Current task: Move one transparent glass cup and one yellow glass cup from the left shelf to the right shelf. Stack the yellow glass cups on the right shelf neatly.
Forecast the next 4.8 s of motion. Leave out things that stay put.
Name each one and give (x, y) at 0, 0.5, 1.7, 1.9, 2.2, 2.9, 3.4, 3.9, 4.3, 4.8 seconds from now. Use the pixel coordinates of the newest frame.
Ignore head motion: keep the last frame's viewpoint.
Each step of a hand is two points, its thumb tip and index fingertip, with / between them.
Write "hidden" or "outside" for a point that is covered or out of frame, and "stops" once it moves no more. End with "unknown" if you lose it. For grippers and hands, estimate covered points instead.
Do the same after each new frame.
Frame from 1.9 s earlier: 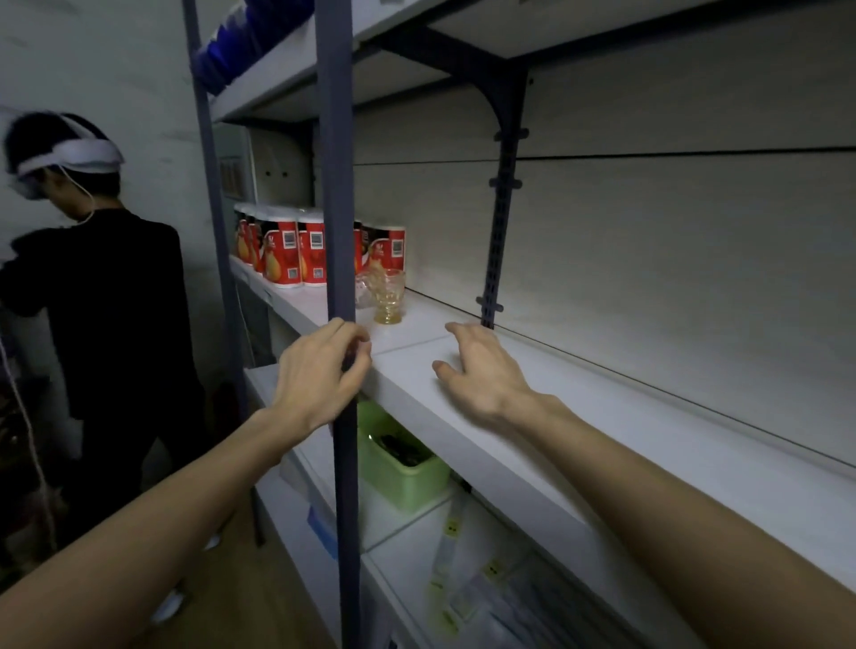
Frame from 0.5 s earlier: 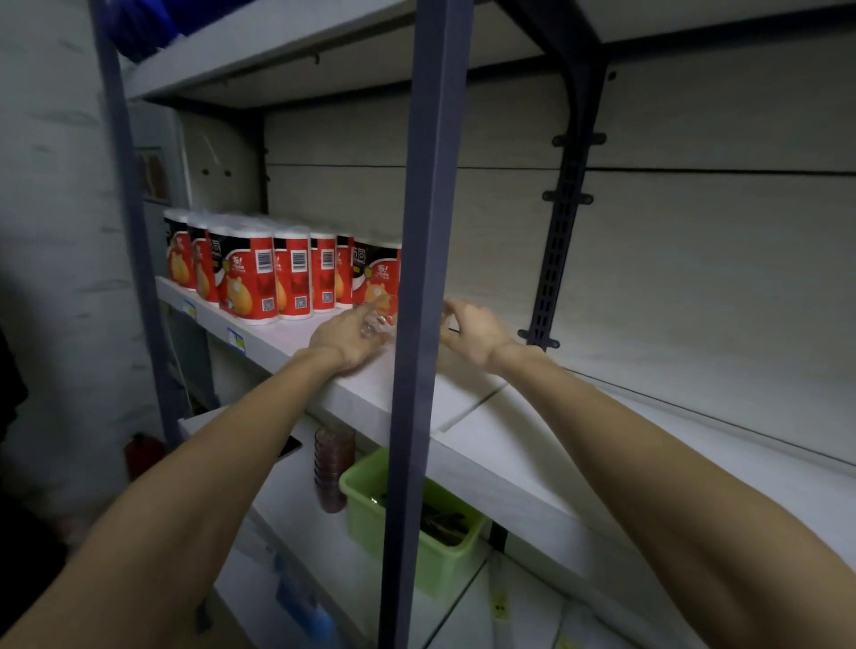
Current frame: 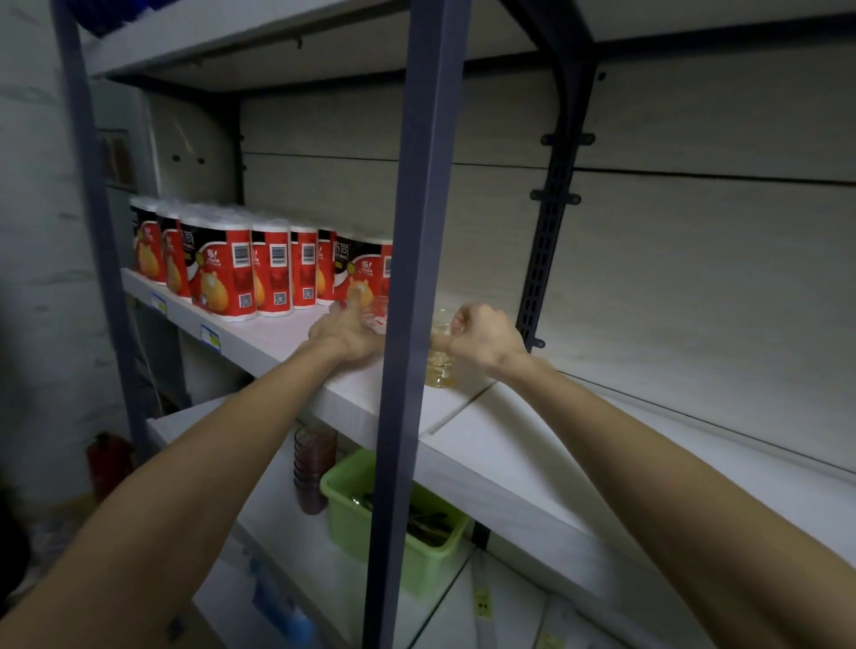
clear glass cup: (374, 317) (345, 314) hidden hidden hidden hidden hidden hidden hidden hidden
yellow glass cup with handle: (440, 348) (451, 364) hidden hidden hidden hidden hidden hidden hidden hidden
left hand: (403, 334)/(366, 297) (360, 339)/(328, 303) unknown

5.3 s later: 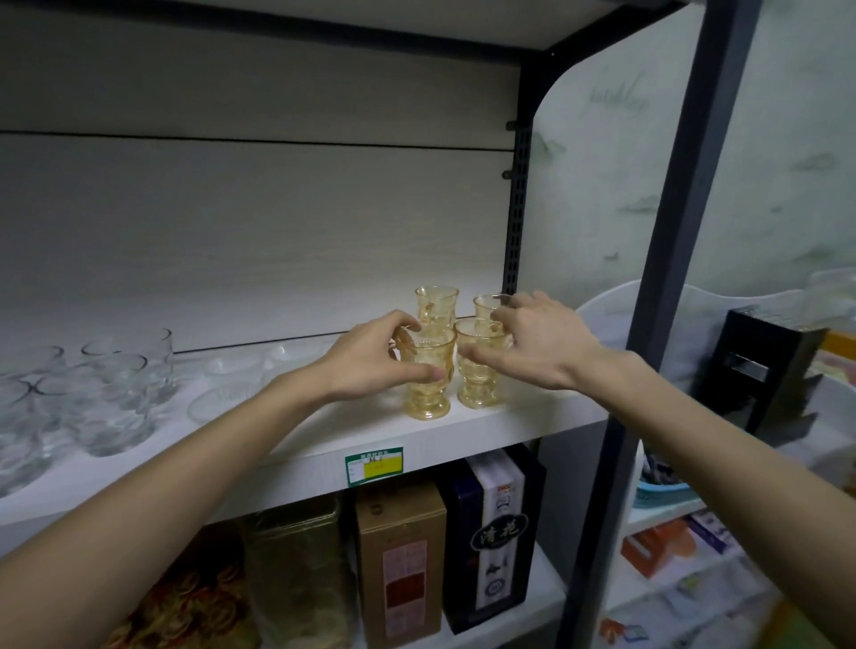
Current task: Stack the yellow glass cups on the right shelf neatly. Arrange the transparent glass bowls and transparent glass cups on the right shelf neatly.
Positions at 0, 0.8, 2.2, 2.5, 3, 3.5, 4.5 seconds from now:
yellow glass cup with handle: (427, 371) (450, 368) (450, 368) (449, 369) (458, 368) (465, 366) (477, 360)
yellow glass cup with handle: (480, 361) (506, 359) (506, 359) (506, 361) (512, 358) (523, 356) (527, 355)
yellow glass cup with handle: (436, 309) (436, 309) (434, 326) (452, 330) stops
small clear glass bowl: (221, 408) (221, 408) (221, 408) (221, 408) hidden hidden (242, 418)
left hand: (450, 374)/(423, 327) (470, 296)/(451, 303) (451, 298)/(443, 303) (456, 323)/(457, 318) (469, 331)/(471, 328) (473, 329)/(474, 327) (283, 370)/(245, 341)
right hand: (462, 348)/(498, 327) (499, 265)/(531, 293) (484, 310)/(464, 303) (497, 318)/(480, 317) (504, 326)/(492, 319) (511, 324)/(501, 320) (297, 381)/(306, 349)

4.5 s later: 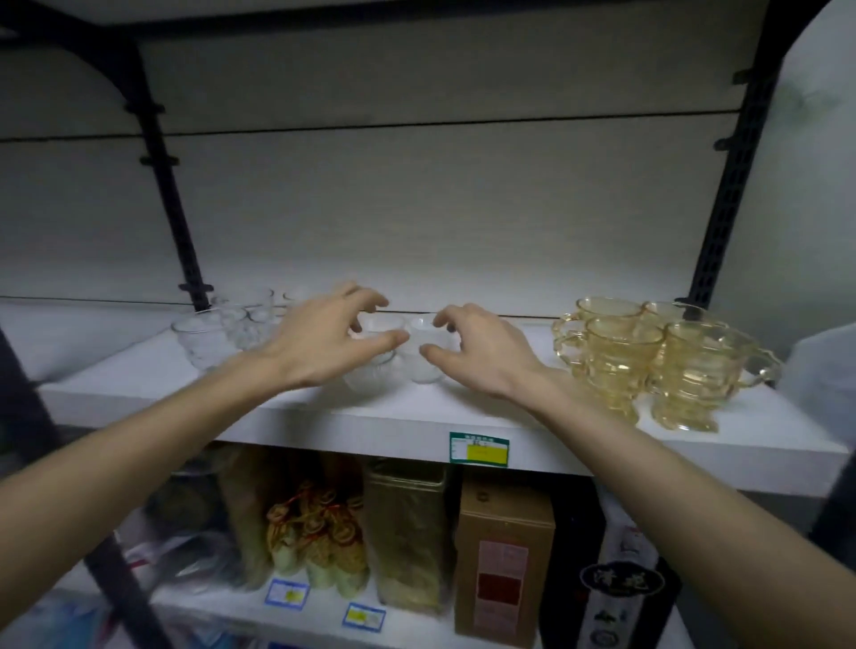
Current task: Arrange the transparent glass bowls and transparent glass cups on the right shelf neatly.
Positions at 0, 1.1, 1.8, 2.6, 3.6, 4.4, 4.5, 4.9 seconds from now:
clear glass cup: (205, 340) (205, 340) (205, 340) (205, 340) (213, 342) (232, 277) (243, 296) (236, 308)
clear glass cup: (253, 328) (253, 328) (253, 328) hidden (288, 258) (306, 300) (305, 300) (299, 308)
clear glass cup: (241, 305) (241, 305) (241, 305) (241, 305) (241, 305) (241, 305) (241, 305) (247, 334)
clear glass cup: (314, 313) (314, 313) (314, 313) (314, 313) (314, 313) (314, 313) (314, 313) (308, 335)
small clear glass bowl: (373, 371) (382, 321) (384, 351) (383, 366) stops
small clear glass bowl: (425, 359) (424, 317) (445, 352) (447, 368) stops
small clear glass bowl: (381, 331) (381, 338) (380, 372) (383, 392) hidden hidden hidden hidden
small clear glass bowl: (427, 331) (435, 339) (457, 375) hidden hidden (483, 384) stops
left hand: (408, 335)/(388, 305) (399, 323)/(369, 289) (404, 373)/(396, 323) (295, 298)/(298, 273) (231, 345)/(204, 298) (252, 286)/(226, 242) (260, 297)/(234, 251) (237, 298)/(244, 277)
right hand: (423, 349)/(438, 322) (407, 323)/(446, 293) (424, 372)/(462, 329) (376, 302)/(403, 265) (257, 258)/(327, 235) (277, 299)/(340, 282) (279, 301)/(337, 285) (266, 305)/(335, 280)

